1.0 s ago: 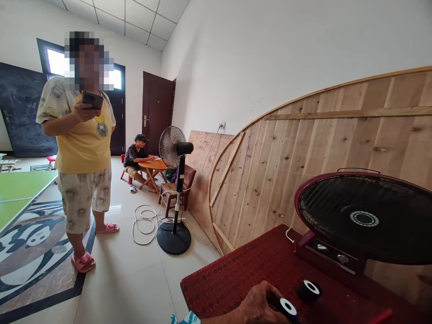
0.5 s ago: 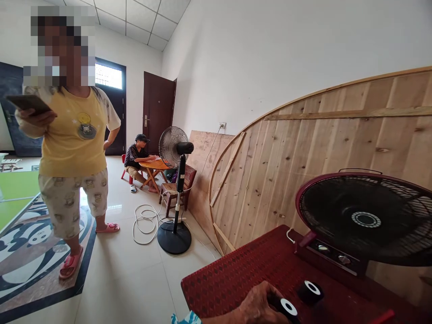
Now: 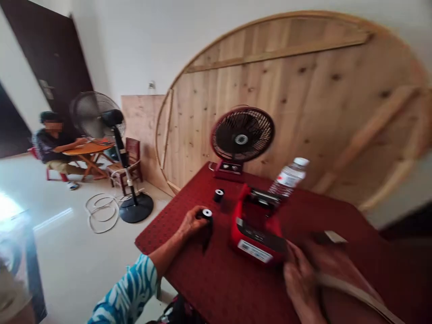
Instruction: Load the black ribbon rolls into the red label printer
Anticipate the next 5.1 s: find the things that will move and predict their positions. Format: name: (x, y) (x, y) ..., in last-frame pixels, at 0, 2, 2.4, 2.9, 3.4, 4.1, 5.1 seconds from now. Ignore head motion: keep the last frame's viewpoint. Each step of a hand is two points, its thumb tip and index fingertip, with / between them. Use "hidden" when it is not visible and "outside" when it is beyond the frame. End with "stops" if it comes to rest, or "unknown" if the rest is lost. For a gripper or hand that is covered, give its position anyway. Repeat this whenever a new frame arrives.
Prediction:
black ribbon roll: (219, 195) (219, 195) (219, 195) (221, 188) (257, 226) (270, 242) (274, 224)
black ribbon roll: (206, 218) (219, 209) stops
left hand: (211, 221)/(209, 212) (205, 192)/(210, 200) (217, 198)/(214, 190) (223, 186)/(220, 184) (253, 220)/(247, 213) (264, 239)/(263, 229) (270, 224)/(274, 220)

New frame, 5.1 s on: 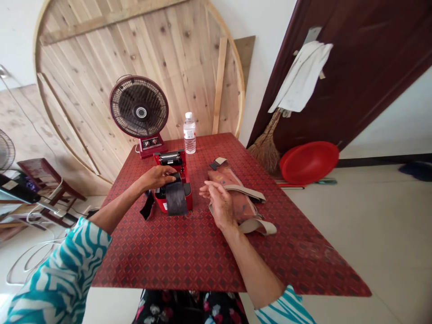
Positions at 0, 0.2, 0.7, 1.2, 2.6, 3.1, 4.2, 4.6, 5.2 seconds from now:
left hand: (175, 181)/(178, 175) (173, 183)/(178, 179) (176, 185)/(179, 183) (178, 196)/(181, 192) (166, 198)/(164, 184) (157, 197)/(156, 184) (172, 245)/(174, 233) (144, 191)/(145, 182) (156, 189)/(159, 186)
right hand: (211, 185)/(206, 183) (212, 185)/(207, 183) (211, 187)/(208, 185) (205, 189)/(204, 186) (190, 185)/(182, 178) (192, 188)/(185, 180) (199, 187)/(196, 182) (198, 189)/(195, 183) (196, 188)/(191, 185)

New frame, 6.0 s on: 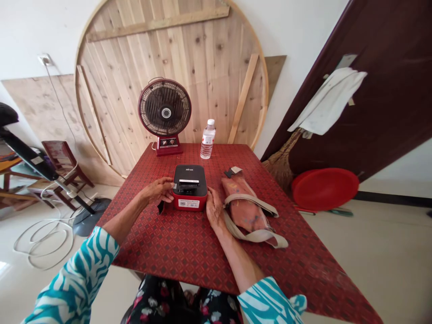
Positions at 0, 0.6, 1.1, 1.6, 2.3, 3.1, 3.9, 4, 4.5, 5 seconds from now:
black ribbon roll: hidden (189, 184) (189, 184) (189, 181) (183, 164) (163, 172) stops
black ribbon roll: (161, 185) (161, 185) (161, 185) (161, 185) (161, 185) (161, 185) (161, 184) (156, 182) (190, 173) (186, 171)
left hand: (177, 185)/(174, 181) (177, 186)/(175, 181) (176, 177)/(176, 176) (188, 184)/(193, 184) (182, 167)/(184, 158) (165, 175)/(164, 167) (161, 188)/(159, 182) (158, 184)/(157, 179) (189, 177)/(193, 172) (187, 177)/(191, 168)

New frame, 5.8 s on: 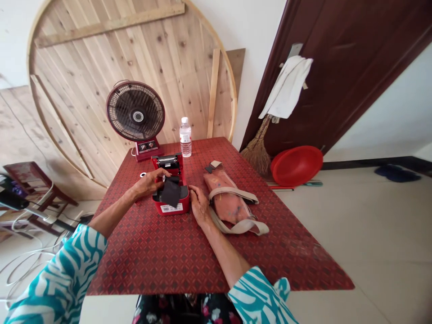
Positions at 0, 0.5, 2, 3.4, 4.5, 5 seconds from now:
black ribbon roll: (162, 181) (168, 184) hidden hidden hidden (168, 188)
left hand: (165, 185)/(169, 178) (161, 185)/(168, 185) (167, 211)/(172, 202) (155, 193)/(154, 195) (156, 194)/(154, 195) (152, 190)/(151, 192)
right hand: (192, 192)/(187, 187) (192, 192)/(187, 188) (186, 174)/(177, 171) (195, 184)/(188, 180) (172, 208)/(166, 201) (193, 191)/(187, 180)

